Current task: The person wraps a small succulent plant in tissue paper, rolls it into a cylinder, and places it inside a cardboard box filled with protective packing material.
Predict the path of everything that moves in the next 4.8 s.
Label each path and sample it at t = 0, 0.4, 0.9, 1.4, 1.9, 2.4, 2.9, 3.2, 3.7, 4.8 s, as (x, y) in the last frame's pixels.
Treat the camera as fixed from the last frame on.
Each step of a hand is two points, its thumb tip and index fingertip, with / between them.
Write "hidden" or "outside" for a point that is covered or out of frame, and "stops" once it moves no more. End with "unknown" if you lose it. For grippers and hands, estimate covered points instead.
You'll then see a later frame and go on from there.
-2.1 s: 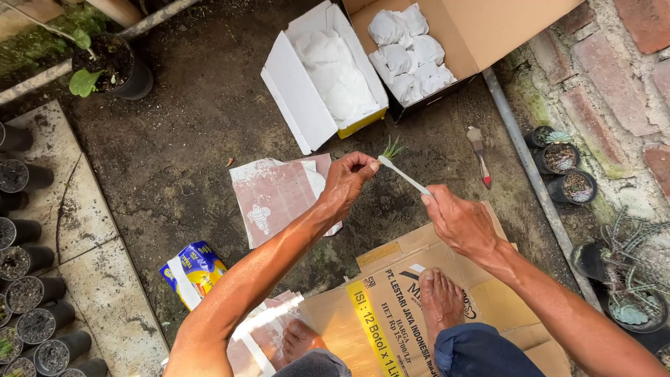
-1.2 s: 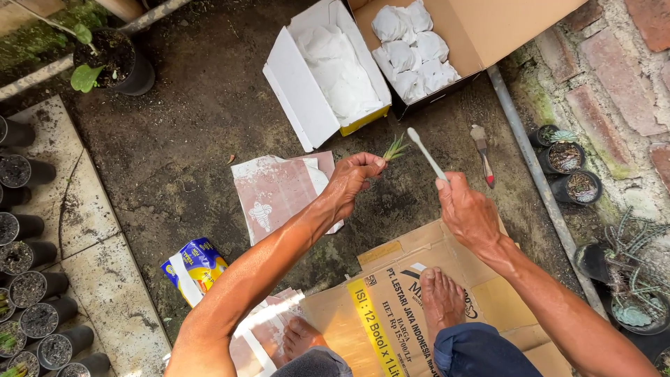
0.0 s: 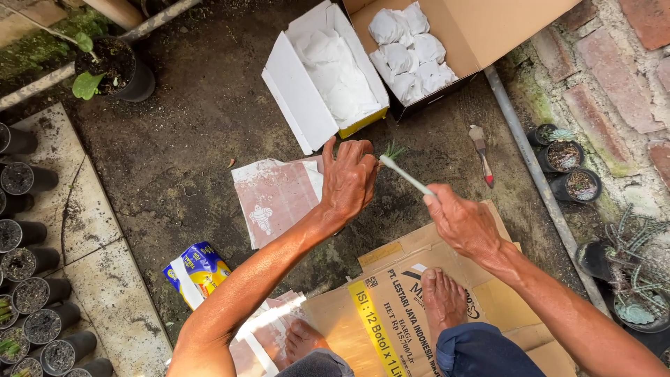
small green succulent: (389, 154) (382, 156) (381, 156) (383, 157) (380, 151) (380, 146) (381, 142) (383, 138) (379, 140) (385, 157)
pale toothbrush: (409, 178) (419, 164) (420, 158) (423, 156) (421, 158) (405, 172) (428, 151) (413, 163) (436, 150) (437, 173)
left hand: (377, 165)/(372, 168) (368, 164)/(366, 167) (369, 165)/(367, 168) (372, 165)/(369, 165) (370, 160)/(368, 164) (373, 159)/(370, 160) (371, 151)/(371, 153) (372, 150)/(372, 152) (371, 152)/(371, 154) (374, 163)/(371, 161)
right hand: (430, 197)/(429, 196) (436, 187)/(437, 191) (435, 183)/(438, 187) (438, 181)/(438, 182) (436, 184)/(438, 182) (429, 190)/(430, 188) (437, 181)/(437, 177) (433, 182)/(434, 177) (453, 173)/(442, 175) (449, 178)/(436, 185)

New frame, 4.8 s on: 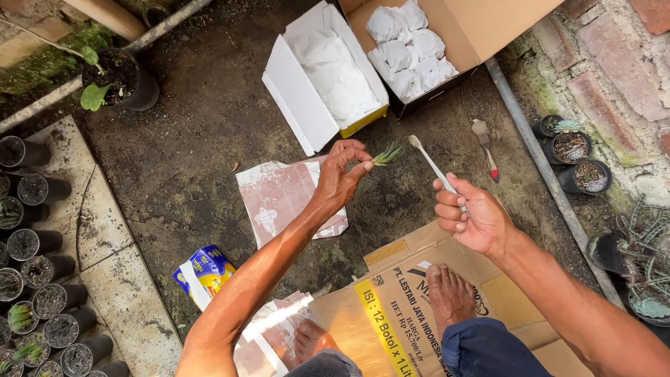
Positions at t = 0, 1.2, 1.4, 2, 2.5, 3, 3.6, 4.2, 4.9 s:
small green succulent: (384, 157) (384, 158) (382, 160) (380, 158) (384, 156) hidden hidden hidden (371, 153)
pale toothbrush: (437, 171) (409, 179) (419, 173) (412, 171) (420, 161) (414, 160) (400, 178) (398, 179) (415, 163)
right hand: (449, 176)/(437, 184) (428, 199)/(433, 195) (436, 195)/(440, 194) (428, 192)/(431, 196) (434, 181)/(440, 184) (428, 182)/(436, 186) (424, 191)/(425, 194) (414, 196)/(419, 197) (431, 185)/(432, 188)

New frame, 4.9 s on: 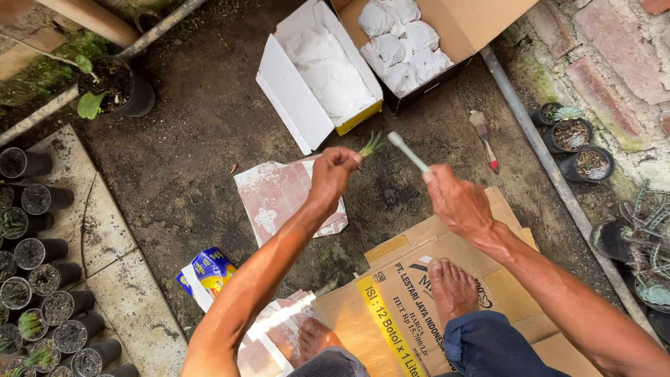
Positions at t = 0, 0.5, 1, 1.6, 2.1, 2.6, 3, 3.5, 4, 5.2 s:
small green succulent: (368, 148) (376, 138) (373, 135) (378, 142) (379, 146) (372, 148) (373, 139) (376, 127) (387, 163) (385, 156)
pale toothbrush: (412, 156) (408, 159) (416, 145) (425, 157) (424, 155) (399, 166) (413, 138) (396, 163) (411, 151) (391, 122)
left hand: (358, 159)/(357, 161) (365, 150)/(366, 150) (364, 147)/(365, 149) (368, 153)/(366, 153) (365, 156)/(363, 157) (362, 158)/(358, 161) (363, 153)/(361, 152) (365, 144)/(367, 143) (375, 170)/(374, 169) (388, 155)/(383, 153)
right hand: (430, 178)/(431, 181) (424, 177)/(427, 174) (433, 168)/(431, 167) (434, 166)/(425, 175) (442, 163)/(429, 176) (425, 179)/(429, 184) (434, 160)/(426, 165) (422, 181)/(422, 182) (413, 170)/(432, 170) (382, 171)/(403, 160)

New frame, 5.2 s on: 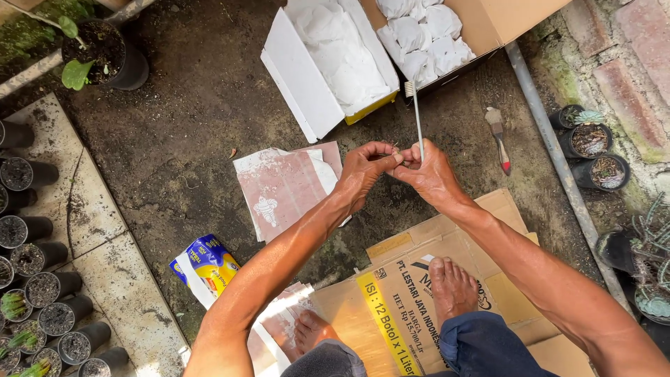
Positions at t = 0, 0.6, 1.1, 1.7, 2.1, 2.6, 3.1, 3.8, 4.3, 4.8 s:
small green succulent: (399, 154) (373, 150) (381, 151) (379, 156) (368, 149) (355, 138) (284, 123) (106, 228) (84, 288) (89, 289)
pale toothbrush: (418, 123) (410, 152) (412, 171) (417, 155) (443, 156) (443, 176) (438, 179) (431, 184) stops
left hand: (403, 154)/(397, 151) (378, 161)/(374, 156) (385, 165)/(365, 126) (382, 164)/(361, 127) (384, 167)/(365, 138) (356, 134)/(348, 126) (274, 124)/(273, 114) (95, 245)/(91, 233) (77, 304)/(74, 296) (82, 307)/(79, 300)
right hand: (394, 169)/(417, 159) (422, 165)/(436, 179) (424, 173)/(416, 191) (431, 178)/(433, 184) (450, 174)/(456, 174) (456, 191)/(468, 180) (406, 199)/(406, 181) (206, 296)/(217, 297) (188, 304)/(205, 295) (183, 302)/(197, 291)

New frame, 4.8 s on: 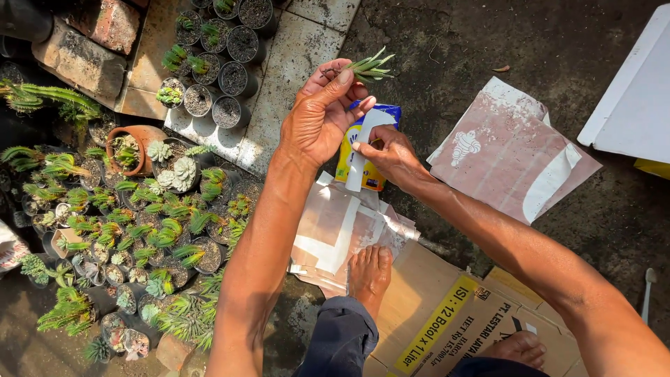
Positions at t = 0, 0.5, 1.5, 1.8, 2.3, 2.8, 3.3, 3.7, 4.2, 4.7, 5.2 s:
small green succulent: (365, 68) (363, 61) (373, 49) (424, 50) (564, 39) (573, 34) (524, 15) (535, 48) (524, 153) (507, 184) (504, 191)
white tissue sheet: (363, 145) (366, 143) (441, 140) (511, 144) (625, 164) (617, 139) (542, 142) (514, 160) stops
left hand: (348, 77)/(345, 67) (346, 69)/(341, 60) (356, 57)/(350, 51) (409, 55)/(403, 47) (545, 41)/(540, 32) (557, 34)/(551, 30) (506, 21)/(502, 17) (517, 51)/(511, 48) (517, 156)/(515, 143) (497, 188)/(499, 179) (496, 193)/(499, 185)
right hand: (357, 146)/(369, 149) (367, 135)/(367, 134) (485, 130)/(471, 119) (566, 142)/(539, 116) (646, 174)/(615, 154) (630, 147)/(656, 147) (509, 173)/(502, 156) (502, 194)/(498, 191) (497, 208)/(499, 206) (504, 205)/(509, 201) (503, 208)/(508, 208)

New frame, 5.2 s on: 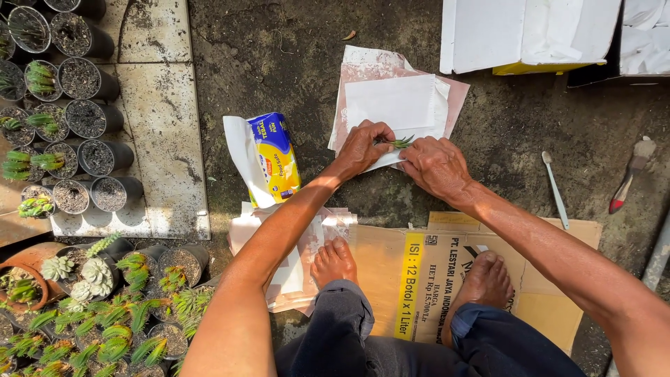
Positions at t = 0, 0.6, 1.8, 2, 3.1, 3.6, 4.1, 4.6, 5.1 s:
small green succulent: (399, 143) (400, 144) (395, 131) (396, 125) (400, 129) stops
white tissue sheet: (393, 117) (392, 123) (391, 127) (392, 118) (396, 101) stops
left hand: (393, 149)/(392, 141) (393, 151)/(392, 144) (387, 136)/(387, 131) (388, 131)/(388, 126) (391, 133)/(391, 128) stops
right hand: (402, 161)/(406, 159) (411, 117)/(419, 113) (409, 80)/(414, 74) (417, 74)/(416, 61) (424, 58)/(427, 44) (422, 152)/(423, 145) (396, 156)/(394, 149) (397, 154)/(401, 154) (394, 154)/(400, 154)

